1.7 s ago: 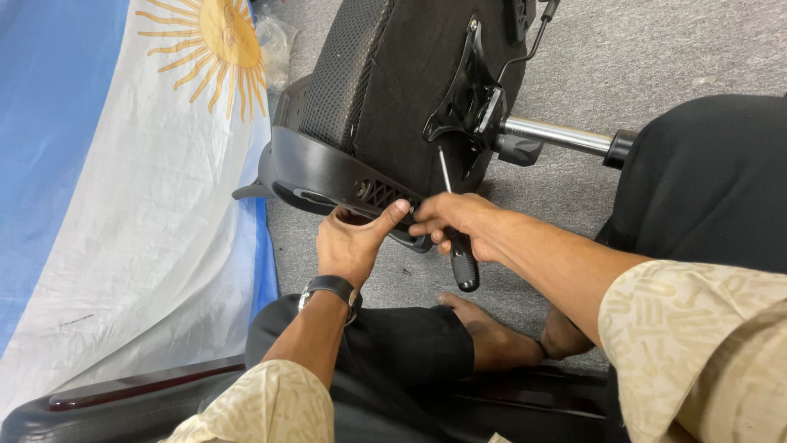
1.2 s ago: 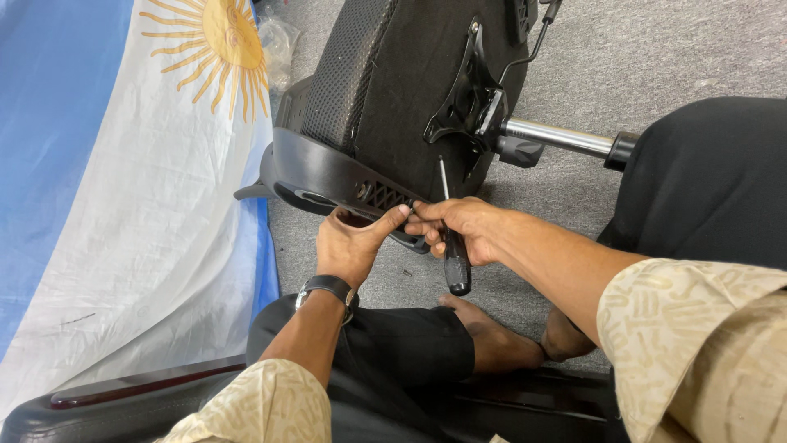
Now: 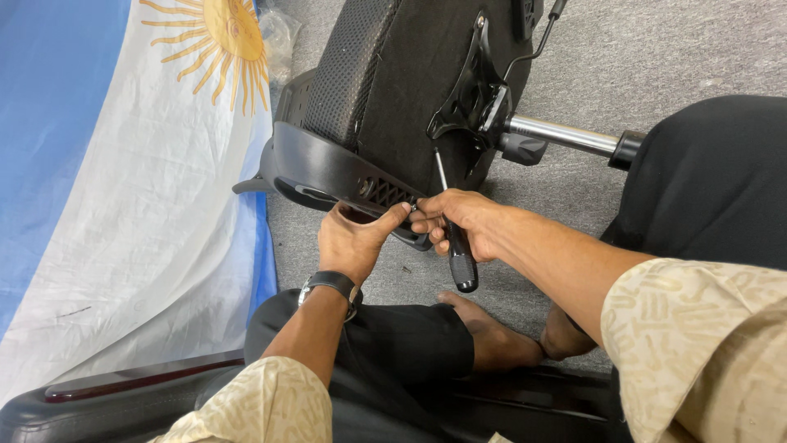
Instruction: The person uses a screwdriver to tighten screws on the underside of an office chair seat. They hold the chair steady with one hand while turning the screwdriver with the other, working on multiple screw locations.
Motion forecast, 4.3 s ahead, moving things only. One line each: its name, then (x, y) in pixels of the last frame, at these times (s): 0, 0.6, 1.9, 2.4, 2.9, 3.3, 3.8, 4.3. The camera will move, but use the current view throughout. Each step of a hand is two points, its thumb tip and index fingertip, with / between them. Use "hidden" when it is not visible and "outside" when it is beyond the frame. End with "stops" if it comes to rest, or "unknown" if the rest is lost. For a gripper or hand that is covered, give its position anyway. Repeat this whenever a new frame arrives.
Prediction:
black-handled screwdriver: (455, 235) (451, 234) (458, 234) (454, 236) (456, 237) (455, 234) (445, 196) (456, 234)
right hand: (419, 200)/(413, 221) (417, 205)/(412, 220) (414, 209)/(418, 220) (416, 204)/(412, 223) (416, 203)/(414, 222) (414, 206)/(421, 215) (413, 215)/(419, 212) (416, 207)/(414, 220)

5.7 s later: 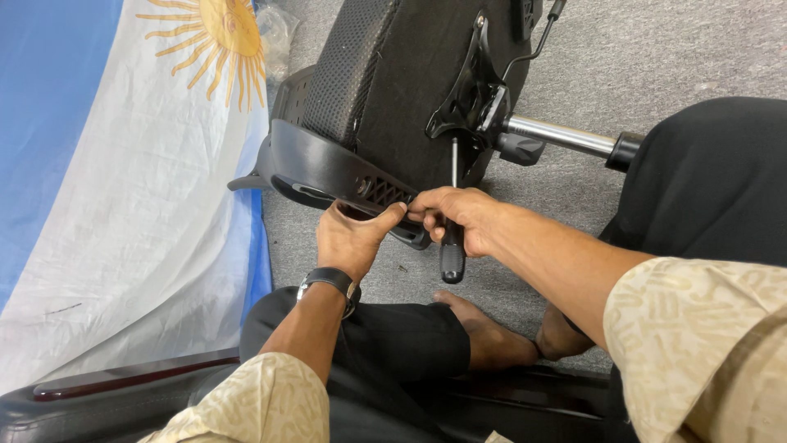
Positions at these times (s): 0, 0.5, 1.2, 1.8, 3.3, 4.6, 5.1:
right hand: (413, 203)/(413, 213) (415, 203)/(412, 220) (409, 210)/(415, 225) (417, 203)/(412, 218) (413, 208)/(418, 210) (425, 194)/(416, 222) (433, 205)/(422, 223)

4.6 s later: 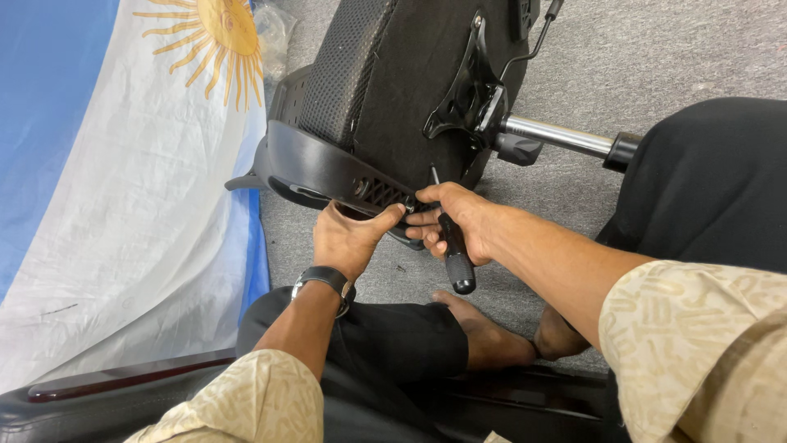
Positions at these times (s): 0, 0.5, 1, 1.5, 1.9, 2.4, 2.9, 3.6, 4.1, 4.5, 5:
black-handled screwdriver: (450, 239) (453, 235) (448, 234) (462, 229) (480, 239) (698, 330) hidden outside hidden hidden (657, 421)
small silver screw: (408, 207) (408, 208) (406, 209) (410, 210) (414, 222) (560, 231) hidden outside outside hidden hidden
left hand: (400, 211)/(374, 204) (401, 210)/(373, 202) (399, 211)/(372, 205) (397, 210)/(370, 207) (409, 219)/(367, 219) (537, 218)/(563, 208) unknown
right hand: (422, 195)/(414, 223) (431, 206)/(419, 224) (410, 204)/(407, 218) (420, 211)/(423, 218) (430, 222)/(433, 232) (588, 251)/(555, 258) unknown

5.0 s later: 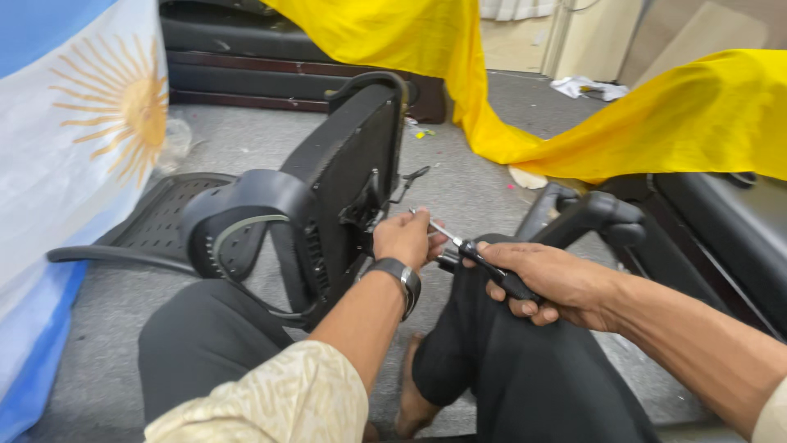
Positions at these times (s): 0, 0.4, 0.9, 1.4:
black-handled screwdriver: (482, 262) (429, 260) (404, 291) (394, 303)
left hand: (424, 209)/(433, 220) (373, 233)/(367, 238) (369, 151)/(299, 126) (358, 177)/(279, 188)
right hand: (481, 245)/(470, 270) (425, 248)/(424, 270) (403, 282)/(403, 299) (391, 292)/(391, 310)

